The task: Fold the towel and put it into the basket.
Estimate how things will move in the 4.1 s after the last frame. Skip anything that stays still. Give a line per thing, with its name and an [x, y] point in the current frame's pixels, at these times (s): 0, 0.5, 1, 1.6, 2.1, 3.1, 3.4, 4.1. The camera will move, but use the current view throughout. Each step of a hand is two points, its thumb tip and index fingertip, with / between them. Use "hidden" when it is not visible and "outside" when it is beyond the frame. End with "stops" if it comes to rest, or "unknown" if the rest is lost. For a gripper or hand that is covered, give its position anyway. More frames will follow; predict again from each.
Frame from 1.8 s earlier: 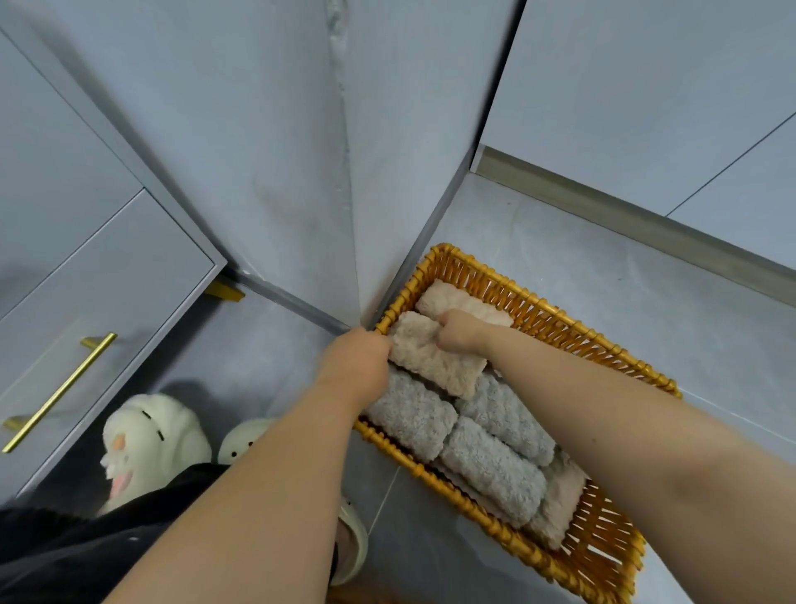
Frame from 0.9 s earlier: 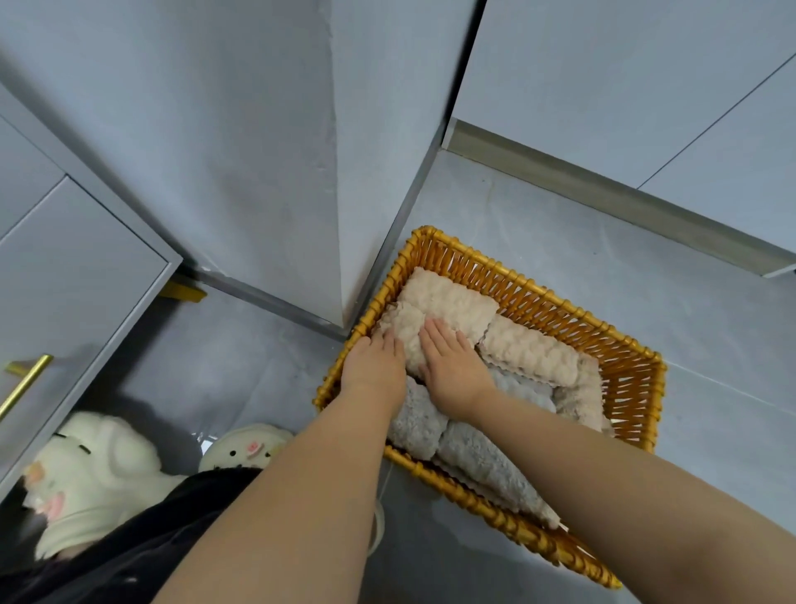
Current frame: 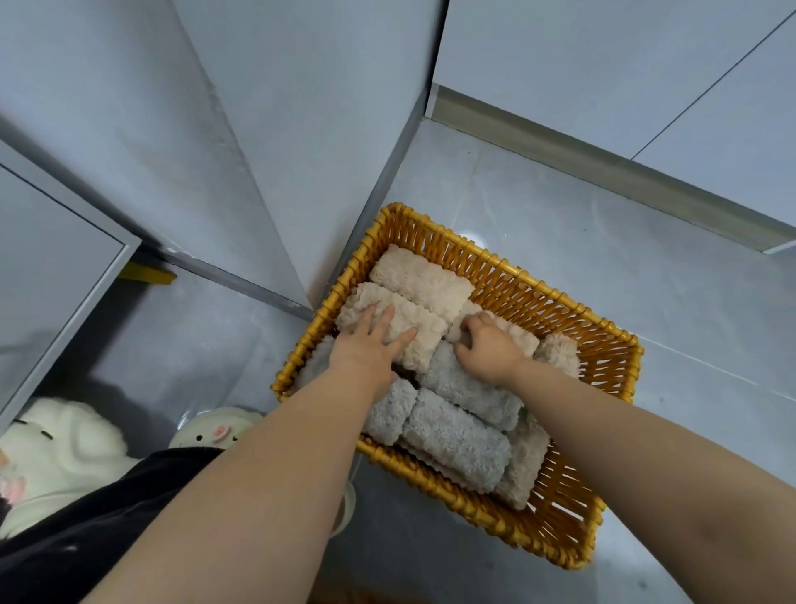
beige textured towel: [557, 359] [557, 359] [561, 365] [573, 377] [524, 294] [394, 287] [382, 297] [401, 305]
cream rolled towel: [495, 331] [500, 335] [500, 335] [500, 335] [488, 323] [460, 296] [451, 295] [506, 345]
left hand: [395, 366]/[414, 319] [394, 355]/[434, 310] [409, 369]/[453, 323] [458, 345]/[470, 322] [480, 270]/[487, 275] [377, 264]/[360, 275] [372, 272]/[347, 285] [395, 282]/[373, 287]
right hand: [455, 341]/[461, 330] [451, 395]/[457, 351] [547, 342]/[549, 336] [567, 349]/[582, 353] [522, 299]/[526, 283] [482, 304]/[475, 281] [424, 315]/[452, 274] [496, 324]/[492, 333]

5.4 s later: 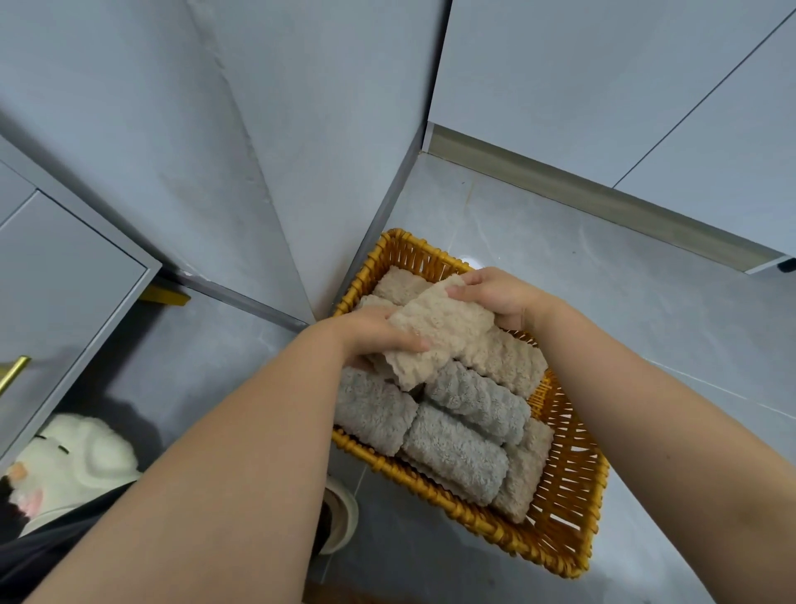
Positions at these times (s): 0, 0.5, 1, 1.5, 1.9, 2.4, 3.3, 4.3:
beige textured towel: [435, 328] [405, 293] [418, 293] [429, 278] [424, 290] stops
left hand: [433, 346]/[420, 332] [405, 310]/[391, 306] [363, 364]/[396, 329] [364, 369]/[405, 335] [366, 380]/[406, 339] [411, 386]/[451, 342] [438, 405]/[485, 373] [446, 400]/[463, 347]
right hand: [442, 291]/[439, 300] [422, 274]/[410, 267] [419, 272]/[408, 275] [406, 299]/[389, 281] [398, 306]/[385, 281] [486, 308]/[495, 326] [525, 435]/[535, 421] [543, 395]/[540, 386]

